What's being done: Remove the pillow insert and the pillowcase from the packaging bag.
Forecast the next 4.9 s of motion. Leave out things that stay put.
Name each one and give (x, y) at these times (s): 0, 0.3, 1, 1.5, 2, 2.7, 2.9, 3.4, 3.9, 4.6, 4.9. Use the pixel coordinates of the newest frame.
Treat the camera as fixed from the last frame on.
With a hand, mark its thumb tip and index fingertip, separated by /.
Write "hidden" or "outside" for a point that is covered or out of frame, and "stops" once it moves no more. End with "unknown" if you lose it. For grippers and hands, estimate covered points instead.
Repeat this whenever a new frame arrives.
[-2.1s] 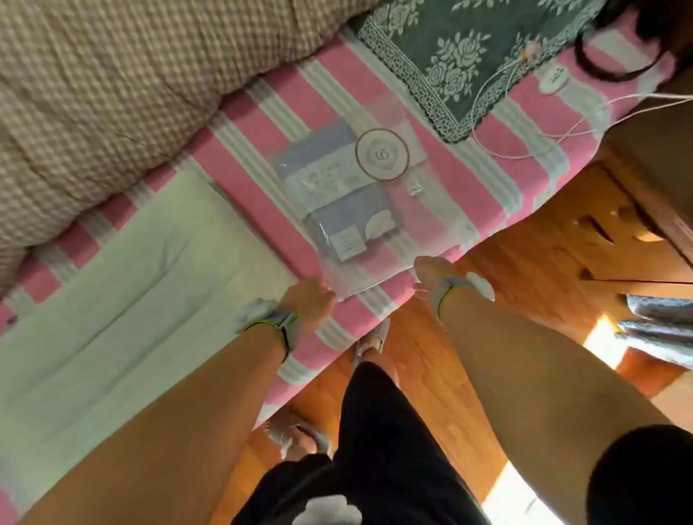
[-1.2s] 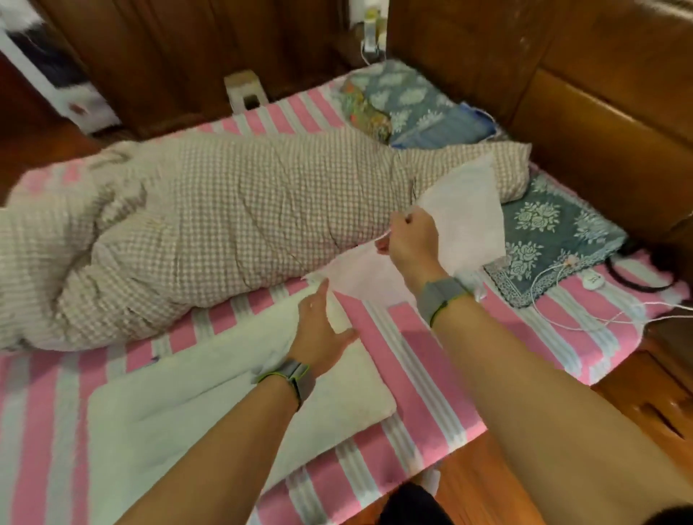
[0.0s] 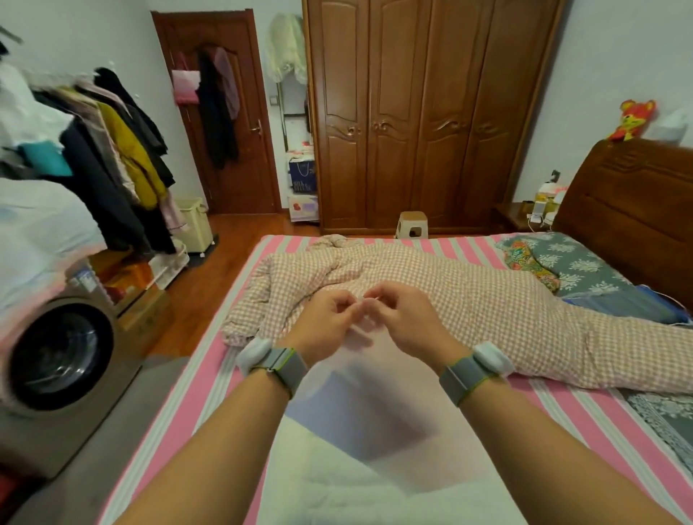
translucent plastic packaging bag: (384, 406) (391, 401) (391, 374) (398, 421) (382, 407) (387, 423) (386, 435) (391, 457) (425, 337) (376, 354) (394, 362)
lavender pillowcase with cat print: (355, 413) (361, 415) (364, 388) (370, 450) (367, 443) (362, 434) (370, 441) (353, 452) (370, 348) (382, 346) (377, 358)
left hand: (370, 302)/(364, 317) (366, 307)/(372, 319) (351, 321)/(344, 284) (373, 364)/(369, 368) (394, 375)/(383, 379) (337, 373)/(332, 383) (345, 372)/(343, 382) (352, 354)/(360, 381) (330, 354)/(343, 366) (402, 295)/(401, 298) (347, 286)/(349, 287)
right hand: (366, 301)/(363, 302) (392, 313)/(392, 321) (406, 328)/(404, 331) (448, 346)/(447, 344) (399, 348)/(394, 376) (467, 406)/(478, 396) (460, 412)/(475, 392) (394, 349)/(382, 346) (420, 233)/(407, 232) (464, 323)/(476, 272) (466, 274)/(467, 277)

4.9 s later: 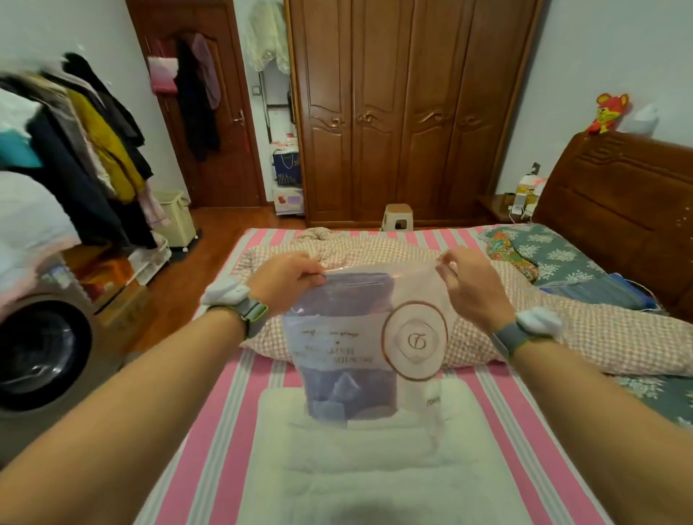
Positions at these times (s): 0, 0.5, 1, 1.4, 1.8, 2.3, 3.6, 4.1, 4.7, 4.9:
translucent plastic packaging bag: (370, 352) (362, 341) (408, 348) (369, 362) (330, 354) (346, 373) (366, 384) (358, 376) (369, 342) (412, 336)
lavender pillowcase with cat print: (346, 346) (342, 431) (344, 438) stops
left hand: (322, 277)/(324, 279) (312, 286)/(303, 285) (391, 282)/(399, 270) (324, 284)/(328, 285) (285, 266)/(292, 278) (250, 303)/(258, 311) (389, 288)/(372, 292) (340, 272)/(349, 284) (340, 259)/(344, 269) (314, 283)/(297, 279)
right hand: (439, 264)/(440, 267) (431, 277)/(433, 278) (394, 259)/(395, 261) (487, 354)/(489, 376) (430, 375)/(428, 367) (454, 333)/(448, 335) (377, 276)/(374, 276) (396, 309)/(402, 311) (419, 333)/(420, 345) (460, 311)/(457, 322)

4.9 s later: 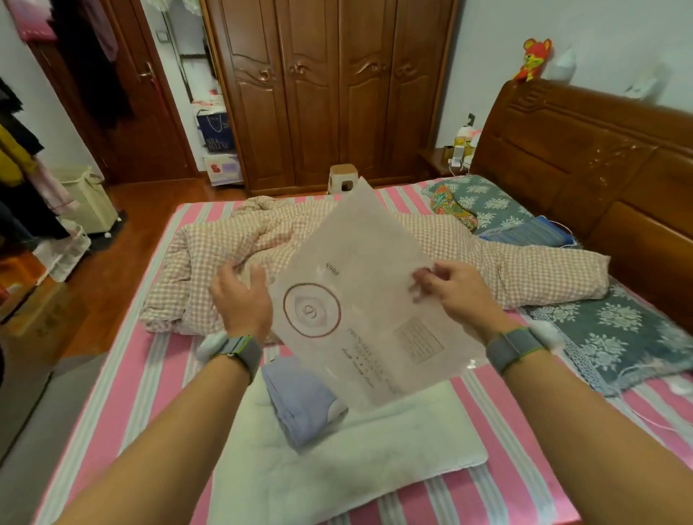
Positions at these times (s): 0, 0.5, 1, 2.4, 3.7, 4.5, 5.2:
translucent plastic packaging bag: (366, 303) (583, 403) outside outside outside outside hidden
left hand: (255, 260)/(237, 259) (504, 339)/(504, 344) outside outside outside outside outside
right hand: (412, 273)/(410, 283) outside outside outside outside outside (480, 431)/(477, 435)

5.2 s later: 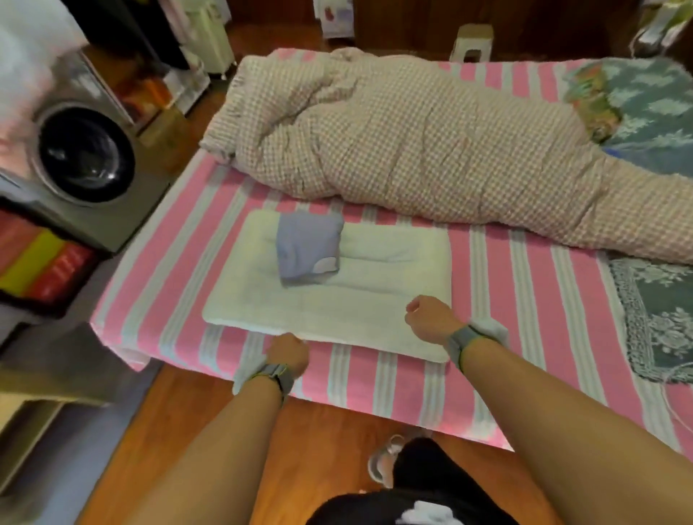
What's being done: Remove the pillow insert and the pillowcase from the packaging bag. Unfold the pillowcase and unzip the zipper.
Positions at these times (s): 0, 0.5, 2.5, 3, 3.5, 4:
lavender pillowcase with cat print: (310, 246) (310, 246) (328, 178) (298, 215) (305, 252) (331, 281)
left hand: (300, 348)/(300, 362) (268, 303)/(270, 308) (288, 12)/(298, 9) (128, 90)/(137, 96) (117, 125)/(120, 126) (241, 271)/(229, 286)
right hand: (412, 316)/(411, 320) (344, 284)/(344, 289) (340, 15)/(333, 38) (444, 140)/(443, 149) (458, 178)/(464, 185) (381, 304)/(393, 312)

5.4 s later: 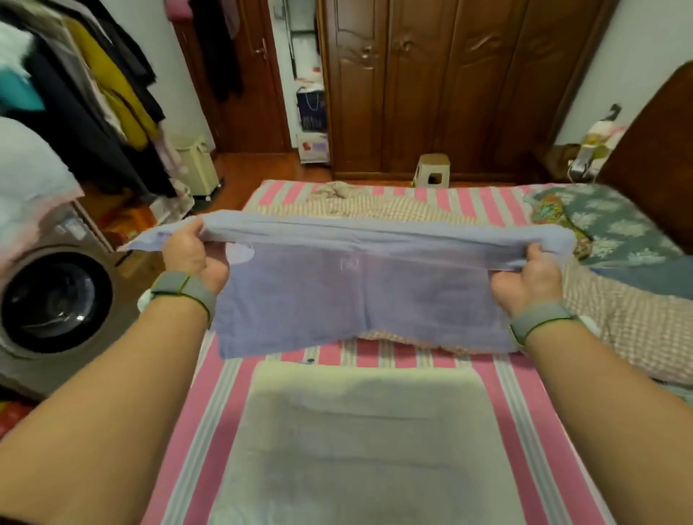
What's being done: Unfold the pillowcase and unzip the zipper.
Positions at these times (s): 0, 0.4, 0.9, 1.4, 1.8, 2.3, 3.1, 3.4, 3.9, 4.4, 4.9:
lavender pillowcase with cat print: (357, 276) (371, 364) (369, 442) (356, 449) (355, 447) (352, 448) (354, 447) (353, 445) (382, 449) stops
left hand: (204, 224)/(207, 220) (237, 441)/(232, 431) (238, 521)/outside (438, 438)/(440, 429) (445, 416)/(444, 420) (452, 427)/(453, 413) (452, 418)/(449, 419) (457, 419)/(450, 420) (353, 422)/(349, 422) (277, 425)/(272, 418) (241, 485)/(216, 496)
right hand: (534, 244)/(516, 240) (518, 438)/(513, 428) outside (464, 424)/(467, 420) (464, 423)/(464, 424) (463, 423)/(461, 424) (464, 421)/(464, 422) (461, 423)/(463, 422) (444, 422)/(443, 411) (397, 430)/(390, 419) (353, 510)/(359, 476)

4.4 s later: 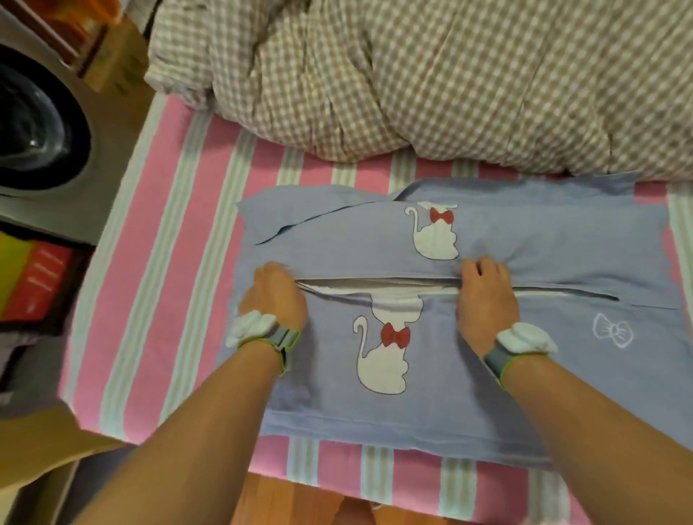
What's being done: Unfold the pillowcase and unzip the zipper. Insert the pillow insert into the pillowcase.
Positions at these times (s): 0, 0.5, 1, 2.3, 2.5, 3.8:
lavender pillowcase with cat print: (444, 319) (445, 320) (495, 297) outside outside outside
white pillow insert: (402, 341) (402, 341) (402, 341) hidden (358, 225) outside
left hand: (289, 289)/(282, 278) (245, 362)/(218, 369) (247, 244)/(264, 244) unknown
right hand: (480, 301)/(470, 284) (406, 409)/(417, 363) (579, 209)/(556, 213) unknown

